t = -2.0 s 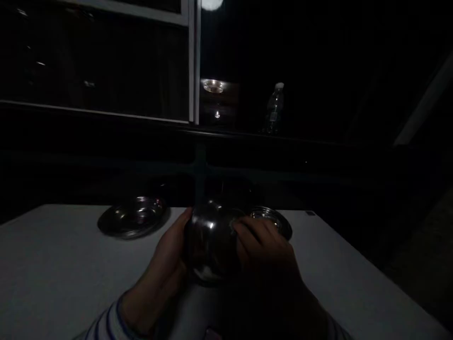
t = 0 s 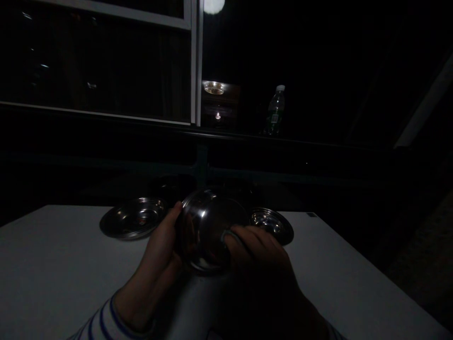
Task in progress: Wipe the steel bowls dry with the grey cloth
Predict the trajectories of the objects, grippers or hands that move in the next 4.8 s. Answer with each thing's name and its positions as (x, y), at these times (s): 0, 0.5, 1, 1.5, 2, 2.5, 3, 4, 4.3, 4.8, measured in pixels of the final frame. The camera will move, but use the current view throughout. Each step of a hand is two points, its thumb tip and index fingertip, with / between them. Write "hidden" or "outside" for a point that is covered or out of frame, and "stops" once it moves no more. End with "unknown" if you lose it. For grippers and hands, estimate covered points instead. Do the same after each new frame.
steel bowl: (212, 232) (211, 228) (216, 234) (215, 243) stops
grey cloth: (227, 236) (221, 242) (238, 226) (236, 229) (226, 237) (238, 227) (232, 232) (236, 228) (242, 225) (230, 233)
left hand: (184, 206)/(193, 206) (183, 204)/(191, 204) (190, 207)/(198, 207) (199, 211)/(206, 214) (198, 211)/(205, 217) (199, 211)/(207, 217) (196, 208)/(204, 215) stops
right hand: (233, 249)/(225, 237) (232, 251)/(222, 243) (240, 241)/(231, 230) (242, 242)/(234, 229) (233, 249)/(226, 237) (242, 239)/(234, 230) (240, 241)/(232, 231) (241, 240)/(235, 228) (245, 235)/(237, 225) (236, 242)/(230, 231)

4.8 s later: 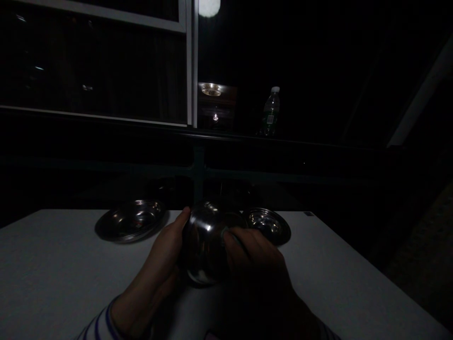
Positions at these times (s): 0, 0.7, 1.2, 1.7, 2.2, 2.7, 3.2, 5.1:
steel bowl: (212, 244) (213, 245) (207, 236) (208, 232) (207, 233) (211, 236) (216, 245) hidden
grey cloth: (226, 234) (233, 229) (235, 229) (234, 232) (234, 234) (220, 248) (232, 231) (227, 231)
left hand: (194, 211)/(200, 215) (194, 212)/(200, 215) (185, 209)/(194, 210) (182, 207)/(191, 209) (181, 208)/(191, 209) (186, 210)/(192, 212) (196, 215)/(203, 216) unknown
right hand: (233, 244)/(226, 232) (240, 238)/(231, 228) (242, 236)/(234, 228) (242, 238)/(233, 232) (240, 243)/(232, 238) (233, 253)/(224, 249) (234, 244)/(227, 235) (235, 250)/(226, 243)

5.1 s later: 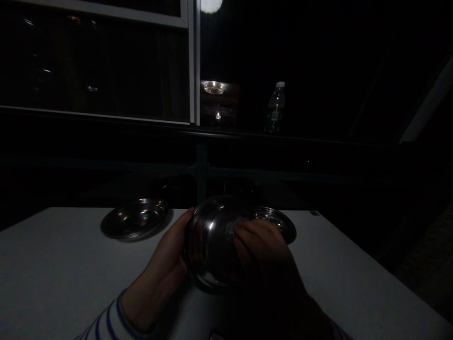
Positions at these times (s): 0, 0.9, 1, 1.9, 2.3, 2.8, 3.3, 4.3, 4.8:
steel bowl: hidden (214, 238) (214, 238) (214, 237) (214, 236) (218, 241) (220, 236) (221, 244) (223, 250)
grey cloth: (232, 230) (234, 231) (235, 229) (248, 227) (244, 228) (242, 232) (239, 231) (254, 234) (240, 227)
right hand: (240, 250)/(231, 242) (225, 254)/(226, 244) (230, 248)/(226, 236) (226, 259)/(217, 241) (226, 256)/(214, 240) (229, 255)/(220, 239) (245, 247)/(239, 227) (227, 261)/(218, 244) (234, 251)/(229, 231)

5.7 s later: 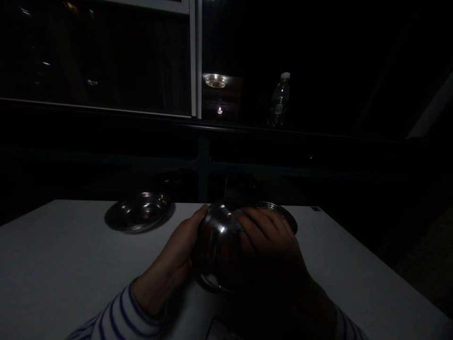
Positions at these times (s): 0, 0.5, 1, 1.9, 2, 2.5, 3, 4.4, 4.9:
steel bowl: (225, 246) (225, 249) (222, 239) (215, 221) (212, 220) (220, 226) (216, 231) (223, 236) (222, 237)
grey cloth: (239, 217) (228, 222) (237, 225) (247, 222) (246, 221) (241, 217) (240, 226) (226, 218) (233, 213)
right hand: (236, 238)/(232, 221) (224, 246)/(221, 229) (218, 261)/(204, 247) (228, 248)/(217, 234) (228, 249)/(217, 235) (246, 226)/(238, 211) (217, 256)/(203, 242) (219, 255)/(214, 229) (223, 247)/(219, 222)

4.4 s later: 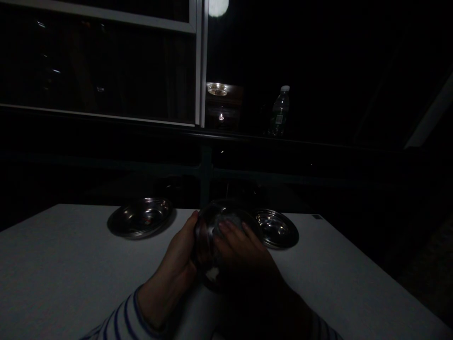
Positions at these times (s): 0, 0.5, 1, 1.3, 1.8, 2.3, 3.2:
steel bowl: (224, 244) (224, 245) (223, 242) (222, 241) (232, 247) (234, 254) (233, 253)
grey cloth: (228, 226) (235, 221) (229, 225) (241, 224) (250, 224) (241, 224) (250, 224)
left hand: (203, 215)/(210, 219) (200, 216)/(209, 218) (197, 216)/(206, 216) (197, 215)/(207, 215) (210, 220)/(221, 231) (204, 216)/(228, 240) (204, 216)/(229, 241)
right hand: (221, 264)/(216, 237) (225, 255)/(221, 230) (225, 257)/(221, 229) (239, 244)/(238, 215) (248, 232)/(250, 206) (241, 246)/(234, 223) (254, 232)/(245, 214)

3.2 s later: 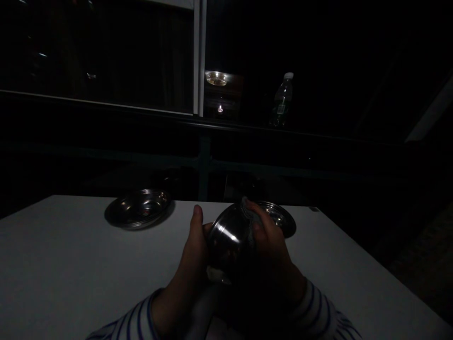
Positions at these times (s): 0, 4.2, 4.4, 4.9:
steel bowl: (231, 243) (229, 228) (235, 250) (233, 250)
grey cloth: (249, 215) (264, 216) (257, 216) (236, 208)
left hand: (203, 207)/(228, 231) (198, 201)/(209, 203) (216, 211)/(225, 220) (213, 210)/(221, 228)
right hand: (253, 223)/(244, 206) (273, 216)/(266, 193) (261, 218)/(250, 199) (235, 236)/(228, 214)

